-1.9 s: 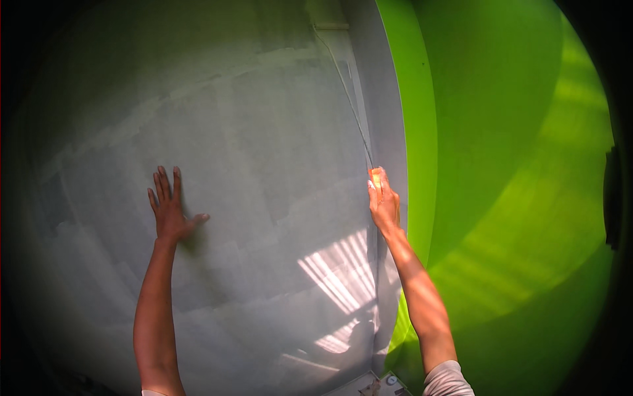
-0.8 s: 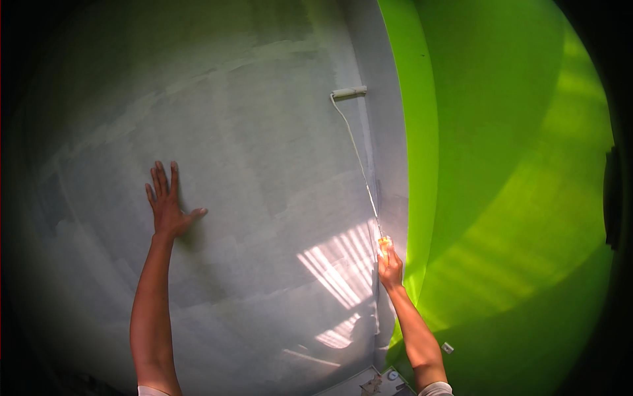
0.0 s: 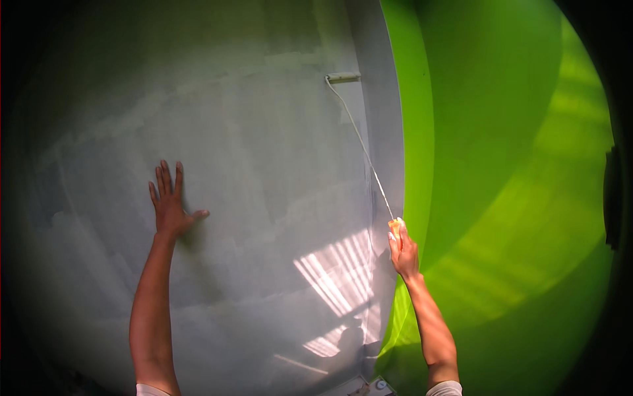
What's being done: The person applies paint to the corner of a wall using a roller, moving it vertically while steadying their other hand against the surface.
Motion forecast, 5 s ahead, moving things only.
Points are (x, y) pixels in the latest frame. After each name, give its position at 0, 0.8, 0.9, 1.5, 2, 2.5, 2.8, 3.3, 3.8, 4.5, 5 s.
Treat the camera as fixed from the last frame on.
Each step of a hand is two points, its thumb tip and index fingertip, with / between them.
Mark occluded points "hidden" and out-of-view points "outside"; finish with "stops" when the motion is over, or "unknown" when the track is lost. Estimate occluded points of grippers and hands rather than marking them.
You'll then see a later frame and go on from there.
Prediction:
long paint roller with orange handle: (365, 151) (352, 102) (354, 112) (357, 171) (362, 195) (363, 142) (361, 112) (351, 55) (336, 13) outside (342, 14)
right hand: (390, 238)/(398, 222) (371, 185)/(379, 168) (372, 197)/(381, 181) (374, 256)/(381, 241) (378, 276)/(386, 261) (389, 232)/(397, 214) (390, 198)/(398, 183) (381, 123)/(384, 111) (360, 63)/(363, 58) (341, 27)/(344, 26) (363, 62)/(366, 55)

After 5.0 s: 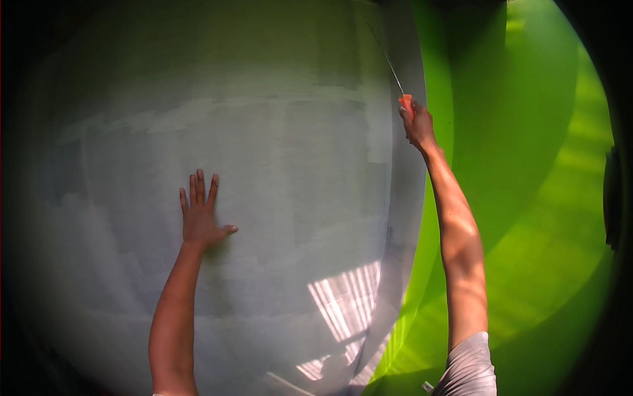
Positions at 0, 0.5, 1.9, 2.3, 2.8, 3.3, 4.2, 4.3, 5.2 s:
long paint roller with orange handle: (389, 60) (385, 43) (384, 122) (394, 101) (391, 57) (392, 79) (384, 167) (384, 182) (348, 286)
right hand: (401, 109)/(403, 102) (393, 80)/(396, 77) (395, 198)/(399, 186) (404, 169)/(408, 156) (401, 94)/(402, 86) (400, 122)/(401, 113) (389, 248)/(398, 234) (386, 261)/(395, 248) (363, 372)/(374, 361)

